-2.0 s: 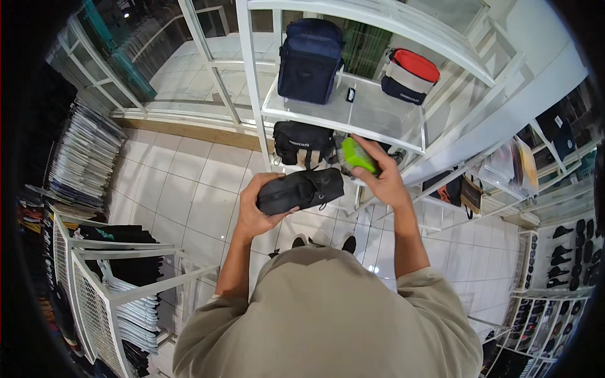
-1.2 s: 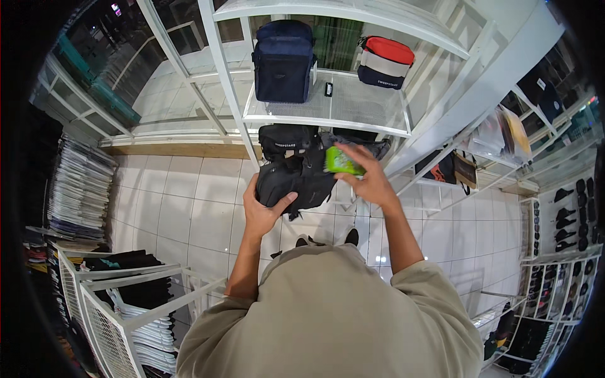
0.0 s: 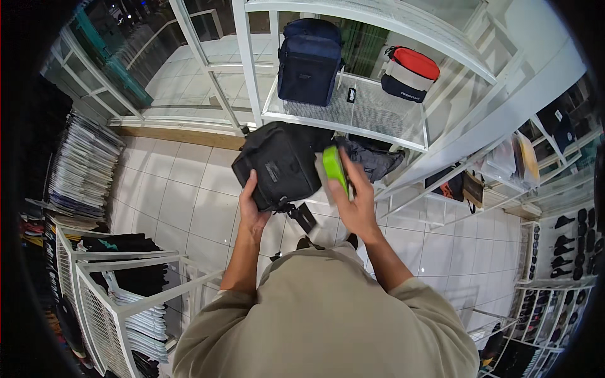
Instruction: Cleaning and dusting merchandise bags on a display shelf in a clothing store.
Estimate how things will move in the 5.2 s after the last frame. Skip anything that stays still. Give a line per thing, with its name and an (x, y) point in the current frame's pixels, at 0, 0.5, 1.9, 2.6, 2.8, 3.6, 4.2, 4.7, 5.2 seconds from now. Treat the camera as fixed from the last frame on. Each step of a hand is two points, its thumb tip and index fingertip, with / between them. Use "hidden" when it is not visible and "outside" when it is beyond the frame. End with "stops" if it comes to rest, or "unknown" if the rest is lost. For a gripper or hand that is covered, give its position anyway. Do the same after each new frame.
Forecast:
small black shoulder bag: (278, 168) (297, 194) (267, 169) (278, 174) (279, 172) (291, 171) (285, 162) (300, 156) (309, 179)
green cleaning brush: (333, 172) (333, 150) (312, 191) (322, 172) (330, 174) (331, 159) (345, 148) (349, 159) (339, 173)
left hand: (252, 174)/(267, 166) (271, 181)/(279, 177) (245, 166)/(262, 162) (255, 168)/(270, 165) (254, 170)/(271, 167) (270, 169)/(283, 168) (263, 164)/(277, 162) (294, 176)/(298, 168) (302, 198)/(286, 141)
right hand: (328, 183)/(338, 152) (327, 159)/(338, 132) (315, 199)/(315, 162) (318, 183)/(331, 151) (320, 192)/(337, 161) (319, 178)/(333, 147) (336, 156)/(346, 138) (320, 167)/(331, 153) (335, 188)/(336, 154)

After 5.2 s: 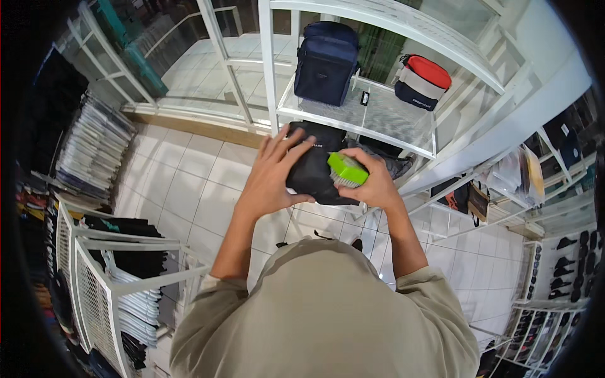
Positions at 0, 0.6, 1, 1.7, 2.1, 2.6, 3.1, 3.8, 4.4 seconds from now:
small black shoulder bag: (317, 174) (313, 166) (308, 166) (314, 178) (313, 174) (325, 172) (330, 163) (341, 175) (332, 173)
green cleaning brush: (347, 170) (346, 154) (363, 153) (360, 156) (372, 145) (377, 160) (401, 172) (399, 165) (382, 198)
left hand: (309, 192)/(298, 134) (305, 183)/(301, 157) (299, 184)/(284, 164) (307, 194)/(292, 174) (304, 192)/(290, 175) (315, 191)/(300, 168) (316, 177)/(304, 155) (320, 165)/(321, 157) (311, 159)/(320, 158)
right hand: (342, 184)/(345, 152) (340, 166)/(350, 135) (351, 163)/(368, 135) (358, 160)/(371, 139) (361, 158)/(374, 132) (376, 161)/(378, 149) (401, 174)/(408, 157) (392, 178)/(405, 154) (383, 200)/(394, 173)

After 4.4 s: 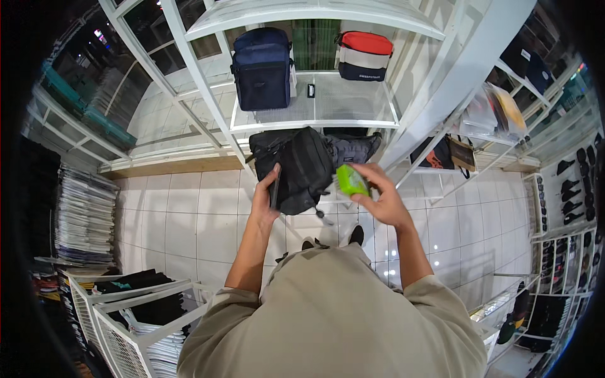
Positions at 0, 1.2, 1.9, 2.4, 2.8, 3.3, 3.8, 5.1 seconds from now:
small black shoulder bag: (299, 172) (295, 157) (293, 165) (287, 160) (286, 161) (284, 157) (298, 160) (302, 185)
green cleaning brush: (352, 181) (344, 169) (331, 182) (336, 176) (345, 171) (334, 175) (354, 139) (334, 155)
left hand: (274, 164)/(283, 160) (279, 160)/(287, 159) (281, 168)/(286, 168) (273, 167)/(281, 167) (274, 166)/(280, 166) (270, 164)/(277, 163) (283, 170)/(290, 167) (283, 175)/(284, 165)
right hand: (353, 184)/(356, 153) (333, 185)/(352, 157) (326, 190)/(337, 162) (328, 189)/(342, 165) (331, 181)/(347, 158) (327, 184)/(341, 158) (345, 152)/(361, 128) (323, 165)/(338, 142)

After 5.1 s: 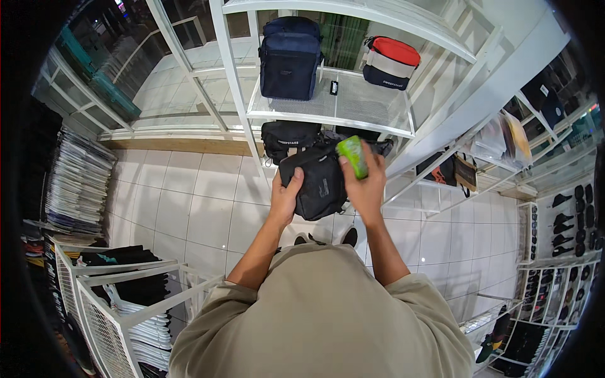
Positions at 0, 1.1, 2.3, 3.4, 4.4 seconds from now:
small black shoulder bag: (316, 181) (311, 190) (308, 169) (297, 161) (302, 179)
green cleaning brush: (353, 157) (329, 164) (313, 204) (339, 180) (328, 142)
left hand: (300, 169)/(299, 159) (295, 160)/(304, 159) (275, 148)/(288, 148) (254, 152)/(271, 146) (269, 163)/(282, 161)
right hand: (340, 164)/(359, 145) (317, 180)/(332, 148) (313, 215)/(312, 184) (329, 190)/(345, 166) (318, 152)/(334, 126)

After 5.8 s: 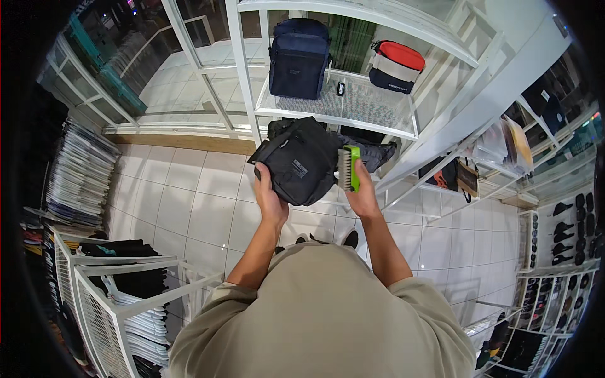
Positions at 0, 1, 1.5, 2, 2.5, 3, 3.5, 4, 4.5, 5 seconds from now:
small black shoulder bag: (298, 162) (321, 184) (317, 181) (313, 179) (311, 173) (299, 168) (315, 178) (306, 179) (321, 180) (305, 166)
green cleaning brush: (350, 167) (358, 158) (341, 148) (339, 149) (342, 145) (335, 181) (344, 148) (321, 162) (343, 143) (335, 171)
left hand: (259, 162)/(273, 153) (307, 171)/(303, 166) (311, 170)/(304, 159) (302, 165)/(297, 159) (291, 158)/(290, 153) (282, 151)/(284, 150) (306, 166)/(300, 161) (306, 166)/(300, 161) (303, 156)/(300, 155) (291, 148)/(291, 148)
right hand: (357, 160)/(345, 154) (356, 157)/(358, 144) (327, 158)/(349, 134) (329, 156)/(347, 133) (332, 153)/(350, 135) (328, 182)/(345, 163) (328, 157)/(349, 138) (318, 164)/(336, 140) (328, 166)/(339, 133) (328, 180)/(341, 150)

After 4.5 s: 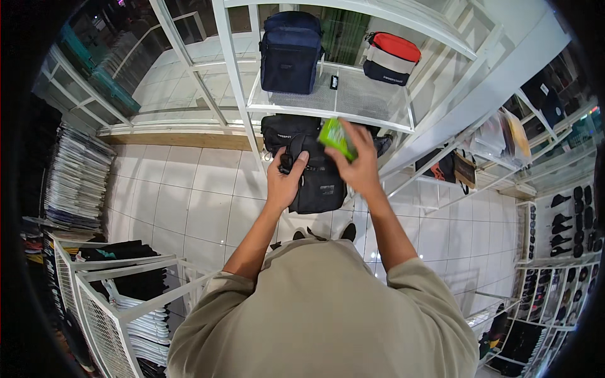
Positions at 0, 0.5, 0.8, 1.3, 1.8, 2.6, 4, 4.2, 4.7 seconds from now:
small black shoulder bag: (316, 176) (299, 163) (311, 171) (309, 164) (303, 168) (309, 170) (312, 163) (321, 173) (338, 155)
green cleaning brush: (337, 139) (329, 167) (341, 141) (312, 189) (321, 175) (331, 169) (314, 195) (351, 146) (356, 129)
left hand: (297, 152)/(294, 151) (284, 145)/(284, 145) (291, 148)/(290, 147) (300, 150)/(297, 148) (295, 150)/(290, 147) (301, 150)/(298, 147) (306, 150)/(303, 146) (316, 153)/(311, 148) (327, 134)/(317, 130)
right hand: (322, 162)/(332, 129) (323, 176)/(335, 146) (332, 155)/(347, 129) (311, 191)/(321, 160) (317, 188)/(324, 156) (321, 187)/(331, 153) (314, 201)/(323, 170) (335, 165)/(353, 135) (346, 147)/(358, 117)

